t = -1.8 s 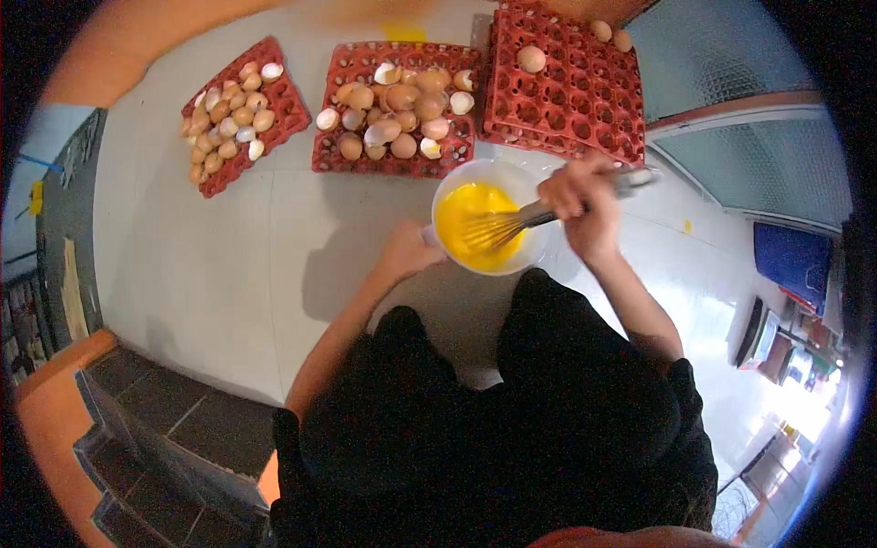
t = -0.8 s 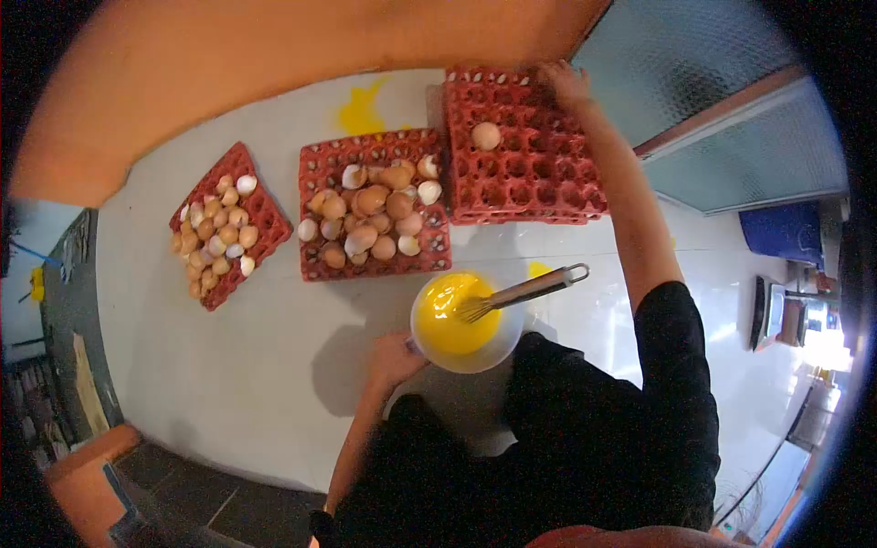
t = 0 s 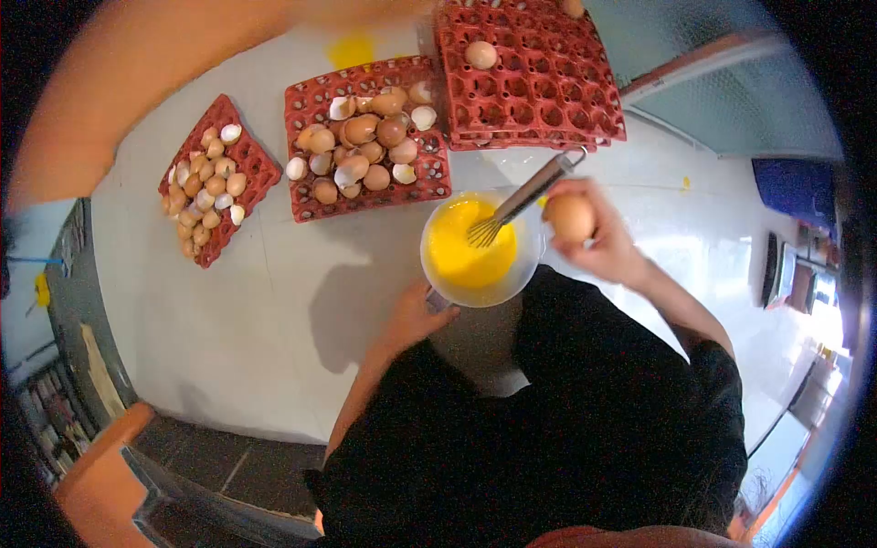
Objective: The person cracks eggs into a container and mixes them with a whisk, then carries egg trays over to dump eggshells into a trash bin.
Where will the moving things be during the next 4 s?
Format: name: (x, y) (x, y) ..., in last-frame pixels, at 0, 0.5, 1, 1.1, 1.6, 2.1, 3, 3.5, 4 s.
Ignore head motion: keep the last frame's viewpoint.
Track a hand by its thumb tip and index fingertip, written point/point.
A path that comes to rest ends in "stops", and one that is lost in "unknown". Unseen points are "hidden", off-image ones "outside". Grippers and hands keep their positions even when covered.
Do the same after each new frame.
brown egg: (569, 216) (511, 230) (476, 240) (473, 221) (413, 119) (343, 102) hidden hidden hidden
brown egg: (571, 7) (571, 7) (571, 7) (571, 7) (571, 7) (580, 55) (579, 240) (542, 265) (505, 238)
left hand: (458, 302)/(449, 277) (505, 268)/(508, 212) (455, 251)/(486, 211) (478, 247)/(492, 199) (457, 130)/(446, 98) (348, 108)/(339, 89) (447, 253)/(451, 218) (483, 263)/(499, 223) (500, 258)/(513, 207)
right hand: (557, 246)/(556, 194) (508, 272)/(494, 223) (495, 273)/(476, 222) (491, 272)/(468, 205) (512, 57)/(465, 55) (548, 11)/outside (567, 261)/(573, 215) (532, 277)/(529, 252) (510, 258)/(489, 217)

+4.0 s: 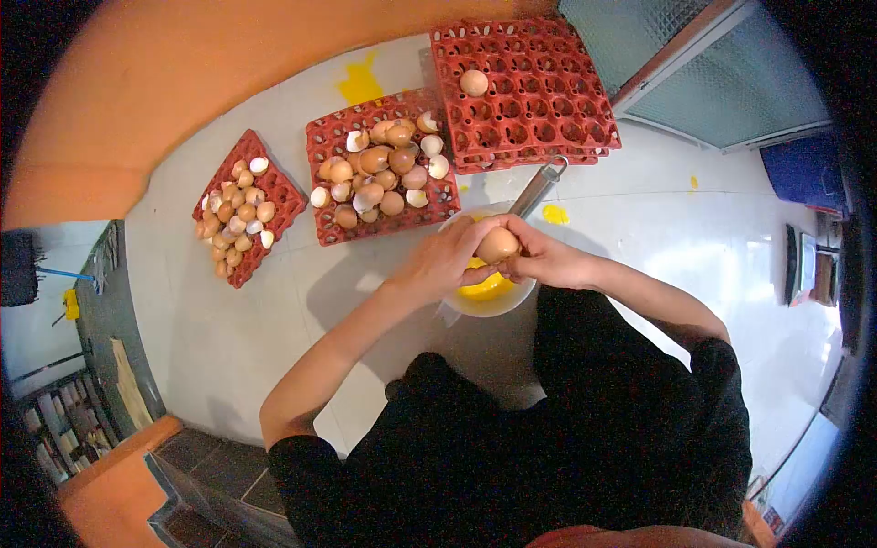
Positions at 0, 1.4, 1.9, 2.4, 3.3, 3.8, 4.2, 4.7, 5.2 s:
brown egg: (496, 245) (371, 150) (357, 146) (345, 165) hidden hidden hidden hidden hidden
brown egg: (474, 82) (469, 84) (571, 115) (539, 274) (501, 244) (500, 251) (503, 245) (496, 243) (469, 224)
left hand: (495, 265)/(501, 217) (384, 161)/(371, 139) (367, 158)/(355, 134) (351, 166)/(322, 152) (499, 265)/(500, 223) (398, 213)/(388, 206) (354, 219)/(340, 196) (496, 266)/(505, 240) (461, 232)/(462, 205)
right hand: (503, 264)/(482, 228) (473, 99)/(455, 81) (577, 105)/(562, 89) (527, 285)/(529, 258) (505, 251)/(488, 232) (511, 259)/(491, 231) (515, 251)/(494, 225) (507, 260)/(486, 226) (506, 237)/(483, 201)

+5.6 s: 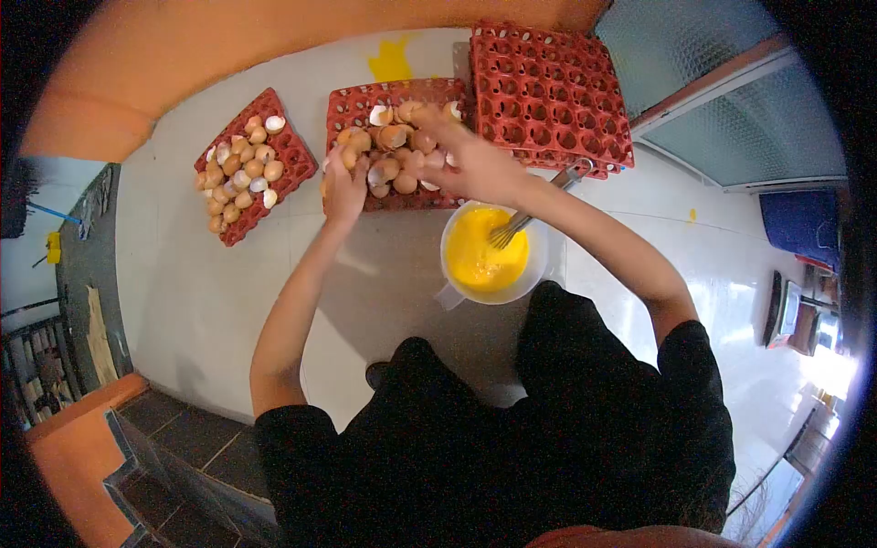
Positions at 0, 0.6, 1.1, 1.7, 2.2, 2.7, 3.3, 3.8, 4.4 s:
metal whisk: (544, 200) (539, 245) (535, 229) (541, 200) stops
black smartphone: hidden hidden hidden (576, 450) (564, 441) (626, 453) (659, 176) (658, 211) (703, 212)
left hand: (363, 157)/(343, 142) (361, 209)/(338, 187) (326, 238)/(318, 232) (247, 282)/(239, 272) (183, 277)/(175, 253) (162, 286)/(156, 254) (227, 300)/(209, 278) (263, 251)/(241, 232) (322, 285)/(308, 260)
right hand: (430, 163)/(431, 112) (542, 228)/(545, 232) (524, 214)/(532, 199) (673, 316)/(653, 316) (595, 466)/(600, 451) (659, 456)/(651, 451) (674, 208)/(663, 205) (661, 227)/(660, 232) (700, 237)/(702, 230)

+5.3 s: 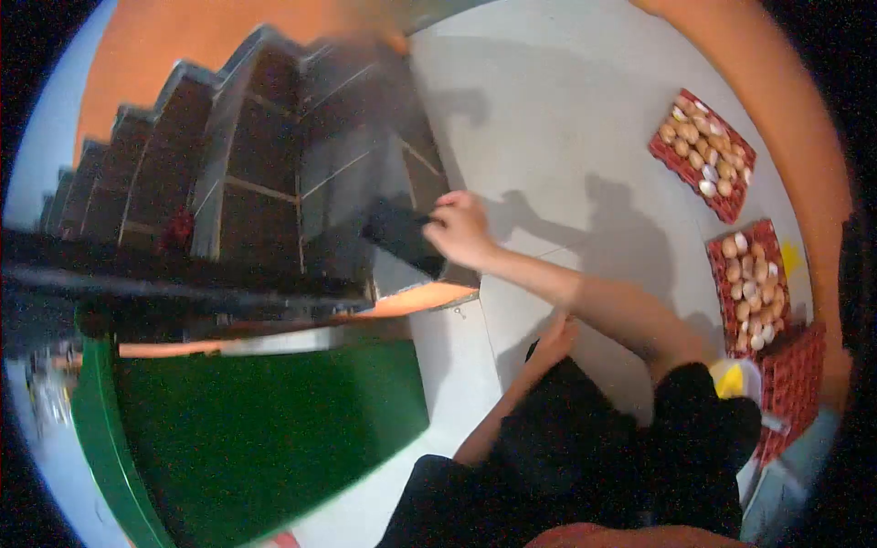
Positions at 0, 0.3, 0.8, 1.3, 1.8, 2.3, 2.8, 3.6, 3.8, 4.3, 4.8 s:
red plastic egg tray: (703, 153) (703, 153) (703, 153) (704, 153) (706, 165) (697, 173) (692, 177) (684, 192) (703, 198) (729, 196) (750, 252)
red plastic egg tray: (751, 288) (751, 288) (751, 288) (756, 286) (758, 277) (757, 276) (756, 274) (768, 260) (788, 246) (789, 203) (784, 194)
black smartphone: (404, 237) (378, 240) (553, 134) (553, 134) (553, 134) (553, 134) (553, 134) (553, 134) hidden hidden hidden
left hand: (573, 331)/(574, 316) (573, 356)/(576, 343) (643, 245)/(641, 241) (707, 183)/(708, 185) (698, 180)/(701, 175) (694, 173)/(688, 175) (689, 174)/(688, 177) (679, 185)/(678, 184) (691, 206)/(690, 204) (735, 230)/(733, 227) (766, 311)/(761, 304)
right hand: (428, 229)/(433, 223) (399, 237)/(408, 227) (700, 190)/(704, 184) (743, 314)/(742, 310) (738, 297)/(743, 296) (749, 306)/(750, 299) (737, 303)/(742, 299) (763, 287)/(763, 287) (788, 275)/(786, 274) (811, 238)/(809, 235) (810, 234)/(807, 226)

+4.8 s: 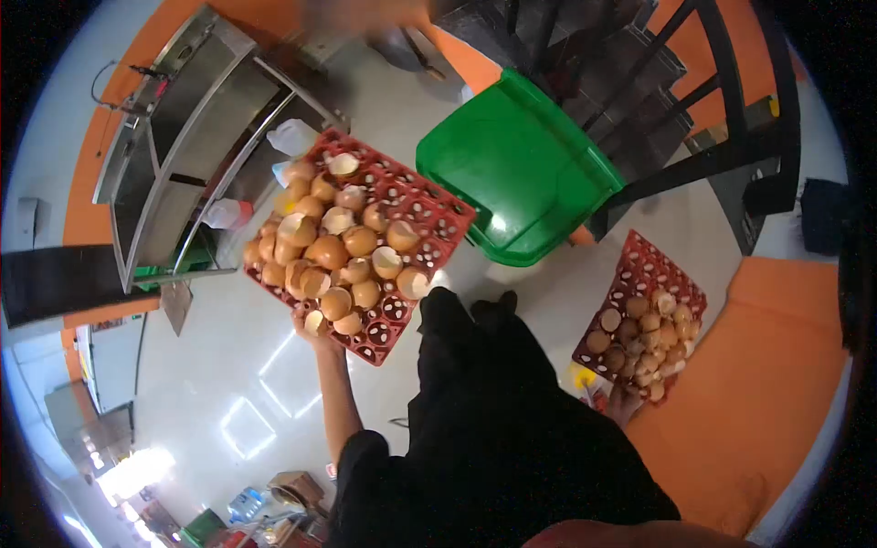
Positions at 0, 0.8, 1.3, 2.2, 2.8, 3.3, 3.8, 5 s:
red plastic egg tray: (359, 247) (345, 261) (286, 278) (420, 448) (373, 433) outside (492, 541) outside
red plastic egg tray: (643, 319) (629, 376) (607, 422) (599, 436) (594, 472) (589, 519) outside outside
left hand: (303, 306)/(313, 298) (297, 301)/(308, 289) (301, 245)/(319, 223) (509, 212)/(494, 215) (461, 242)/(454, 220) (508, 333)/(485, 304) (499, 305)/(499, 262) (449, 340)/(480, 275)
right hand: (619, 388)/(626, 378) (586, 425)/(591, 426) (573, 464)/(580, 465) (609, 378)/(620, 364) (602, 421)/(615, 418) (595, 452)/(606, 448) (598, 494)/(612, 492) outside/(662, 545)

